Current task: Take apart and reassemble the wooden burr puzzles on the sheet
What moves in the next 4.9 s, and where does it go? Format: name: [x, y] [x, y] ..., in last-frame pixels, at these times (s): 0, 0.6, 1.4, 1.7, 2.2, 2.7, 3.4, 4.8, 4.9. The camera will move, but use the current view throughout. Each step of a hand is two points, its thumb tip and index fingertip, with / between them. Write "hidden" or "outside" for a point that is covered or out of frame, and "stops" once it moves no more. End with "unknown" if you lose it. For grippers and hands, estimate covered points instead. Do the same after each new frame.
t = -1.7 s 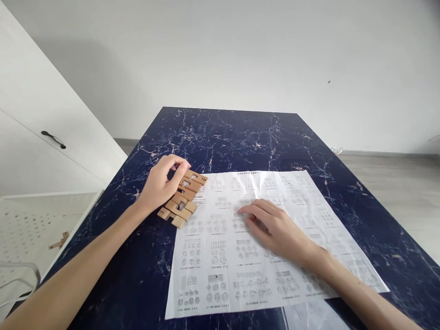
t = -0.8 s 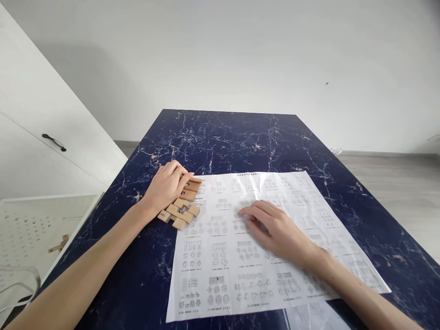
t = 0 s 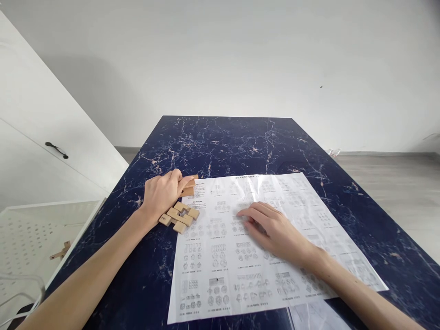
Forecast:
flat slotted wooden piece marked 1: [189, 184] hidden hidden [246, 206] [251, 213] [251, 218] [247, 227] stops
flat slotted wooden piece marked 2: [186, 192] [185, 188] [253, 228] [258, 217] [271, 199] [271, 199] [273, 181] [260, 189] [260, 189]
flat slotted wooden piece marked 3: [190, 178] [188, 177] [252, 198] [243, 195] [238, 205] [241, 209] [244, 192] [243, 196] [243, 196]
left hand: [191, 177]/[180, 184] [188, 174]/[178, 183] [253, 195]/[256, 213] [243, 195]/[247, 223] [251, 213]/[251, 210] [249, 211]/[249, 215] [239, 196]/[242, 206] [240, 197]/[247, 200] [240, 198]/[247, 200]
right hand: [248, 222]/[236, 219] [249, 222]/[236, 219] [252, 213]/[250, 219] [262, 200]/[261, 209] [279, 185]/[276, 196] [278, 185]/[276, 196] [276, 186]/[266, 183] [265, 203]/[256, 185] [265, 204]/[256, 185]

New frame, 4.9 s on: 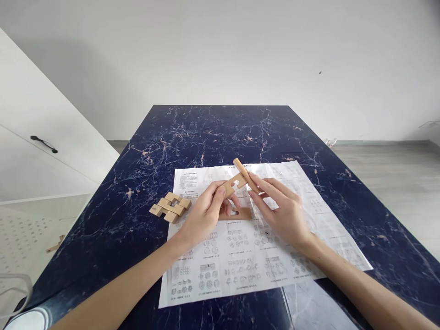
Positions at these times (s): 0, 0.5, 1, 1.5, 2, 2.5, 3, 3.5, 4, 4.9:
flat slotted wooden piece marked 1: [234, 214] [234, 214] [234, 214] [234, 214] [234, 214] [233, 217] [250, 192] [260, 174] [247, 188] [252, 197]
flat slotted wooden piece marked 2: [246, 176] [241, 182] [233, 189] [233, 189] [231, 186] [220, 176] [218, 176] [224, 186] [226, 193] [229, 196]
flat slotted wooden piece marked 3: [232, 185] [236, 184] [241, 183] [241, 183] [237, 179] [224, 169] [216, 167] [217, 183] [220, 192] [220, 204]
left hand: [228, 186]/[237, 189] [229, 187]/[233, 201] [231, 189]/[232, 204] [231, 189]/[232, 204] [226, 185]/[225, 202] [218, 178]/[221, 194] [227, 184]/[231, 183] [235, 194]/[228, 188] [239, 197]/[230, 196] [236, 201]/[231, 196]
right hand: [254, 192]/[246, 174] [250, 199]/[240, 180] [244, 207]/[236, 199] [244, 206]/[240, 202] [244, 206]/[243, 197] [232, 222]/[237, 216] [249, 191]/[250, 192] [266, 177]/[254, 181] [254, 198]/[248, 203] [254, 208]/[256, 226]

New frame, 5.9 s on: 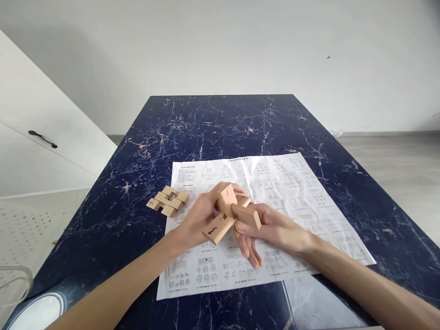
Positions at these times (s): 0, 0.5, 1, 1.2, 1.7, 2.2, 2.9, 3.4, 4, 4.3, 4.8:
flat slotted wooden piece marked 1: [230, 203] [233, 194] [233, 191] [236, 182] [281, 151] [285, 155] stops
flat slotted wooden piece marked 2: [242, 214] [242, 192] [244, 195] [247, 186] [278, 148] [288, 155] stops
flat slotted wooden piece marked 3: [223, 225] [230, 207] [232, 207] [237, 195] [284, 150] [288, 154] stops
notched wooden block marked 1: [175, 192] [175, 192] [175, 192] [175, 192] [175, 192] [175, 192] [175, 192] [175, 195] [229, 187] [229, 189] [215, 202]
notched wooden block marked 2: [168, 200] [168, 200] [168, 200] [168, 200] [168, 200] [168, 200] [167, 202] [165, 203] [229, 197] [230, 199] [226, 199]
notched wooden block marked 3: [160, 206] [160, 206] [160, 206] [160, 206] [160, 206] [160, 206] [160, 206] [158, 211] [228, 206] [228, 208] [231, 215]
left hand: [242, 210]/[243, 196] [238, 233]/[249, 179] [241, 231]/[251, 183] [241, 215]/[249, 178] [231, 187]/[235, 176] [236, 198]/[239, 195] [207, 208]/[206, 190] [174, 217]/[170, 182] [238, 209]/[232, 183] [238, 225]/[230, 190] [224, 228]/[217, 206]
right hand: [233, 227]/[241, 248] [243, 204]/[249, 225] [243, 206]/[246, 223] [247, 198]/[247, 214] [284, 155]/[285, 170] [288, 160]/[293, 183] [248, 189]/[269, 204] [248, 189]/[269, 202] [249, 187]/[267, 201] [250, 187]/[264, 203] [235, 214]/[230, 206]

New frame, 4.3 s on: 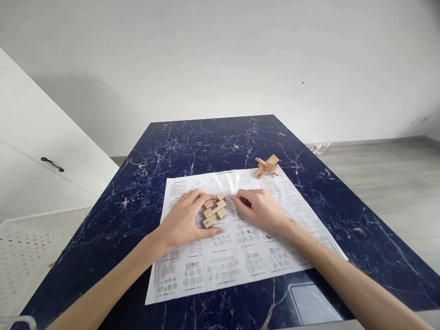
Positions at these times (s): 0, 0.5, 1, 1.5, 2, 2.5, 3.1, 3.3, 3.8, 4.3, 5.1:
notched wooden block marked 1: [215, 200] [204, 212] [201, 206] [204, 211] [193, 201] [188, 201] [198, 203] [208, 208] [207, 211] [208, 217] [209, 234]
notched wooden block marked 3: [215, 217] [215, 221] [221, 208] [219, 198] [218, 203] [213, 203] [210, 206] [208, 209] [204, 215] [206, 215] [205, 221]
left hand: [223, 232]/[217, 201] [210, 235]/[206, 216] [204, 219]/[201, 208] [204, 211]/[213, 207] [187, 190]/[196, 201] [186, 189]/[201, 199] [202, 209]/[215, 211] [211, 222]/[221, 236] [211, 225]/[221, 204] [213, 232]/[217, 202] [207, 225]/[216, 218]
right hand: [233, 197]/[247, 211] [220, 222]/[217, 215] [224, 215]/[231, 212] [225, 203]/[226, 202] [227, 195]/[220, 201] [224, 203]/[218, 201] [219, 208]/[216, 206] [219, 215]/[215, 209] [214, 222]/[215, 214] [218, 220]/[218, 214] [214, 219]/[220, 226]

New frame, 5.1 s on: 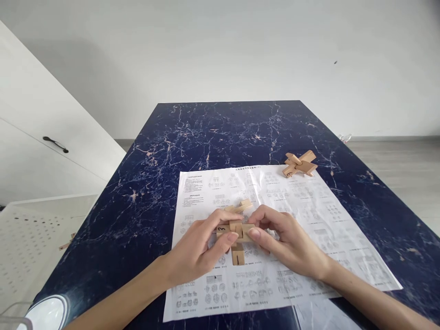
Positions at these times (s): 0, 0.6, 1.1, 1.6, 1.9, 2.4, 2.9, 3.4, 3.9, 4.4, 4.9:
notched wooden block marked 1: [237, 244] [239, 240] [213, 202] [217, 207] [231, 221] [229, 219] [235, 229] [236, 234] [238, 236] stops
notched wooden block marked 2: [242, 206] [242, 206] [237, 208] [245, 207] [247, 222] [245, 225] [245, 228] [243, 237] [243, 238] [238, 242] [240, 237]
notched wooden block marked 3: [236, 231] [237, 229] [211, 196] [215, 199] [228, 213] [227, 212] [233, 221] [236, 226] stops
left hand: [235, 235]/[243, 223] [255, 271]/[244, 212] [231, 214]/[219, 191] [237, 221]/[221, 193] [248, 243]/[233, 203] [245, 241]/[231, 203] [242, 245]/[238, 208] [248, 248]/[241, 213] [250, 254]/[244, 215] [251, 257]/[242, 215] [254, 268]/[245, 217]
right hand: [246, 229]/[250, 236] [247, 219]/[255, 233] [250, 213]/[238, 203] [246, 217]/[245, 209] [242, 229]/[245, 216] [247, 225]/[241, 223] [244, 233]/[248, 218] [243, 245]/[250, 221] [247, 247]/[251, 216] [248, 235]/[243, 220] [248, 231]/[242, 230]

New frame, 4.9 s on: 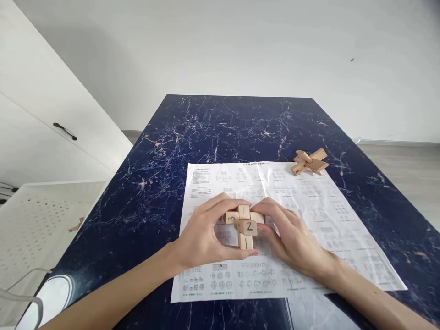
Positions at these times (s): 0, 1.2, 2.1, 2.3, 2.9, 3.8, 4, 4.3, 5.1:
notched wooden block marked 1: [245, 228] [289, 168] [299, 177] stops
notched wooden block marked 2: [248, 226] [295, 167] [301, 177] stops
notched wooden block marked 3: [244, 218] [287, 166] [298, 176] stops
left hand: [259, 256]/[253, 208] [245, 222]/[242, 198] [244, 229]/[240, 236] [243, 230]/[242, 235] [242, 228]/[239, 234] [237, 223]/[232, 231] [234, 222]/[233, 229] [229, 221]/[232, 226] [227, 217]/[228, 222]
right hand: [256, 222]/[250, 220] [289, 181]/[289, 169] [247, 216]/[250, 227] [247, 215]/[250, 227] [248, 213]/[250, 226] [243, 214]/[245, 226] [243, 217]/[245, 228] [242, 220]/[243, 229] [242, 219]/[241, 228]

